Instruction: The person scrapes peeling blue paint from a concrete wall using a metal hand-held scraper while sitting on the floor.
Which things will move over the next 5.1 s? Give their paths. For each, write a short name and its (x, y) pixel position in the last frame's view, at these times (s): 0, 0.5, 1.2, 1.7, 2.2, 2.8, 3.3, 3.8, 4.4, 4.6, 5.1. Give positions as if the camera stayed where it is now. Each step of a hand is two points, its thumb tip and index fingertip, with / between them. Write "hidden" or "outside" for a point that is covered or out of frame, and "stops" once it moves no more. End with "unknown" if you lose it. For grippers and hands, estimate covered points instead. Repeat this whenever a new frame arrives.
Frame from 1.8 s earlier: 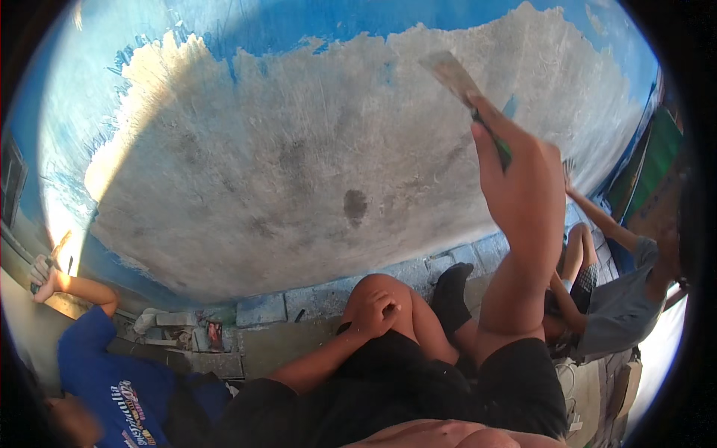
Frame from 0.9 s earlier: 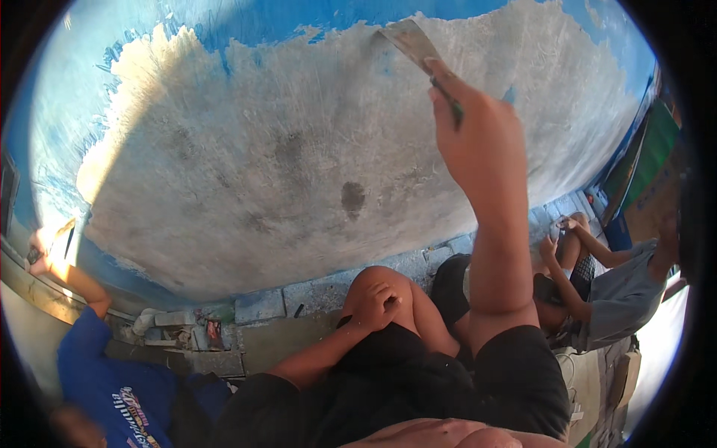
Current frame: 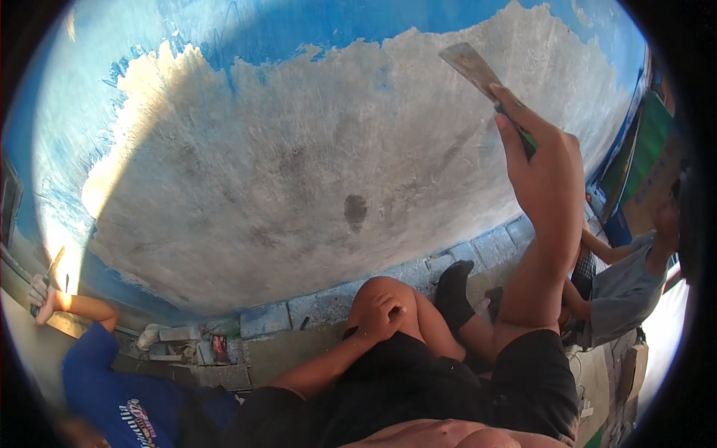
metal paint scraper with green and black handle: (493, 95) (443, 69) (452, 72) (466, 97) (478, 95) (501, 94) (476, 72) (502, 95) (486, 63) (495, 79) (429, 61)
right hand: (496, 110)/(489, 86) (455, 95)/(447, 77) (468, 104)/(465, 92) (473, 122)/(466, 100) (481, 115)/(475, 95) (507, 107)/(502, 86) (488, 95)/(481, 80) (512, 114)/(508, 93) (502, 88)/(495, 69) (499, 92)/(490, 69) (447, 109)/(438, 89)

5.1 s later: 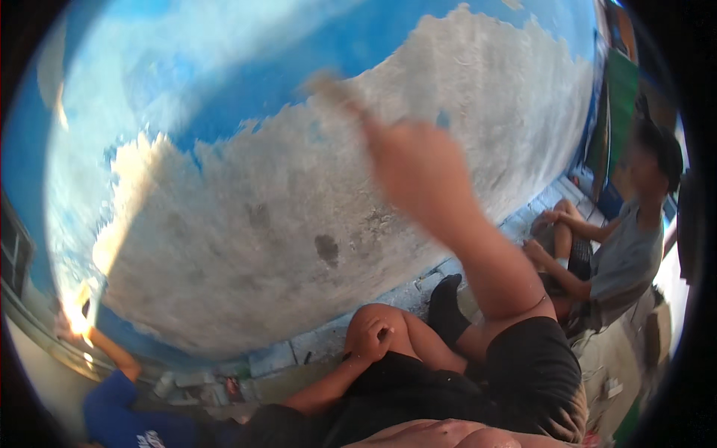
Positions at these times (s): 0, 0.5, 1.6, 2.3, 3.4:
metal paint scraper with green and black handle: (350, 104) (464, 312) (469, 322) stops
left hand: (393, 329)/(387, 329) (386, 332)/(380, 333) (438, 297)/(431, 294) (439, 316)/(433, 303) (420, 314)/(416, 306)
right hand: (373, 144)/(364, 127) (466, 326)/(462, 311) (474, 333)/(470, 320) (472, 335)/(470, 319) (475, 334)/(476, 317)

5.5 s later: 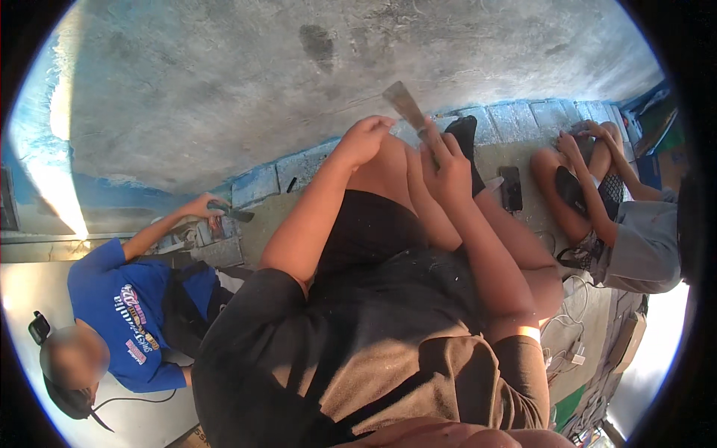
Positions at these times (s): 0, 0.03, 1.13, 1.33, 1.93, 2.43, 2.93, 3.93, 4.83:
metal paint scraper with green and black handle: (418, 122) (413, 124) (399, 144) (396, 134) (391, 163) (422, 142) (411, 149) (432, 160) (436, 182)
left hand: (391, 127)/(395, 125) (388, 124)/(392, 123) (312, 170)/(333, 167) (309, 173)/(330, 169) (304, 172)/(332, 168) (310, 169)/(334, 166) (309, 170)/(333, 167) (388, 193)/(387, 182) (388, 186)/(377, 186)
right hand: (416, 153)/(416, 121) (416, 154)/(417, 122) (412, 165)/(405, 147) (408, 160)/(404, 142) (410, 171)/(402, 150) (425, 165)/(419, 142) (426, 163)/(422, 142) (441, 181)/(437, 159) (450, 203)/(443, 181)

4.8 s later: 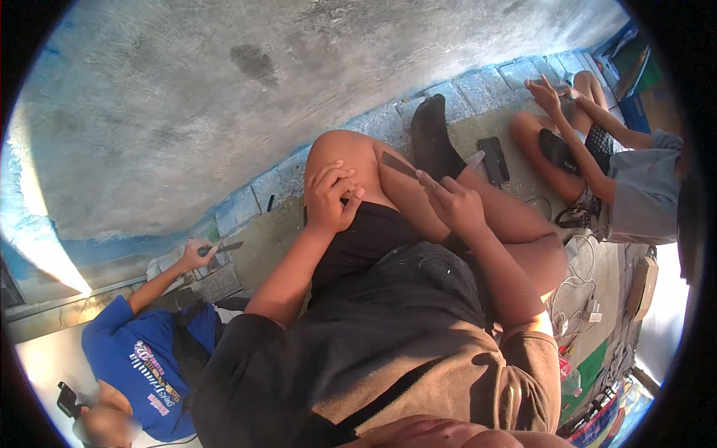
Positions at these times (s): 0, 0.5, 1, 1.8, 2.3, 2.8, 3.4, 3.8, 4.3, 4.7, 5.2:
metal paint scraper with green and black handle: (414, 174) (416, 184) (382, 197) (374, 208) (389, 182) (475, 125) (466, 120) (453, 142) (451, 27) hidden hidden
left hand: (364, 189)/(353, 190) (350, 190)/(345, 193) (307, 190)/(316, 171) (287, 193)/(304, 170) (288, 190)/(305, 169) (301, 180)/(310, 167) (304, 170)/(311, 161) (322, 170)/(319, 167) (368, 144)/(361, 139) (361, 146)/(357, 145) (362, 144)/(355, 145)
right hand: (433, 192)/(421, 172) (433, 195)/(424, 173) (402, 209)/(390, 188) (400, 212)/(388, 196) (404, 200)/(406, 184) (473, 139)/(477, 133) (469, 126)/(474, 131) (452, 153)/(462, 152) (461, 58)/(459, 23) unknown

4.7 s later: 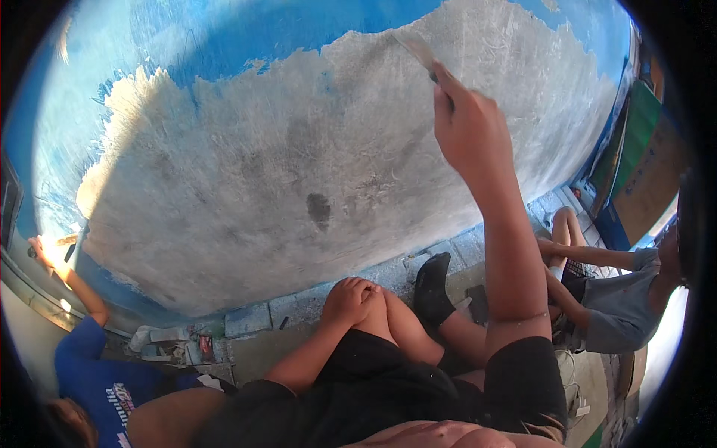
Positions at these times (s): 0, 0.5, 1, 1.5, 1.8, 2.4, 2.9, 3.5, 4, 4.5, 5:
metal paint scraper with green and black handle: (430, 65) (428, 58) (430, 76) (423, 61) (420, 59) (421, 57) (433, 66) (457, 243) (455, 295) (442, 296) (422, 275)
left hand: (375, 290)/(371, 288) (376, 288)/(369, 288) (377, 289)/(370, 287) (376, 287)/(370, 286) (376, 287)/(370, 286) (376, 288)/(370, 287) (374, 289)/(369, 287) (376, 291)/(372, 289) (386, 269)/(375, 257) (446, 322)/(440, 293) (429, 300)/(419, 274)
right hand: (439, 96)/(436, 70) (440, 83)/(435, 63) (439, 95)/(437, 75) (434, 87)/(430, 66) (432, 84)/(429, 65) (431, 81)/(427, 61) (440, 85)/(437, 65) (462, 277)/(463, 275) (444, 295)/(446, 300) (445, 299)/(435, 301) (454, 291)/(440, 292)

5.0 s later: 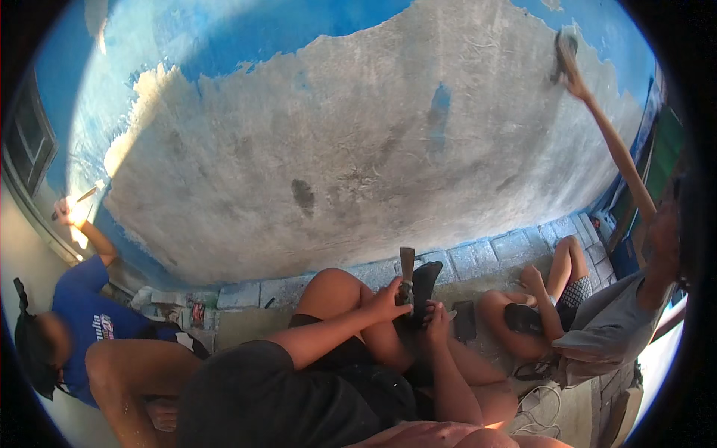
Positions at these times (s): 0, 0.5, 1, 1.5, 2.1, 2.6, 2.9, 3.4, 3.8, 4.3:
metal paint scraper with green and black handle: (407, 280) (317, 162) (262, 131) (231, 115) (235, 120) (230, 119) stops
left hand: (410, 306)/(404, 279) (319, 190)/(307, 174) (269, 150)/(257, 125) (232, 133)/(234, 111) (229, 135)/(230, 116) (236, 136)/(236, 118) (234, 133)/(236, 114) (231, 133)/(230, 112) (235, 129)/(234, 111) (231, 133)/(234, 117)
right hand: (440, 302)/(427, 301) (425, 304)/(415, 308) (415, 309)/(413, 311) (412, 314)/(413, 314) (414, 314)/(413, 314) (416, 315)/(415, 316) (414, 316)/(412, 316) (416, 318)/(416, 317) stops

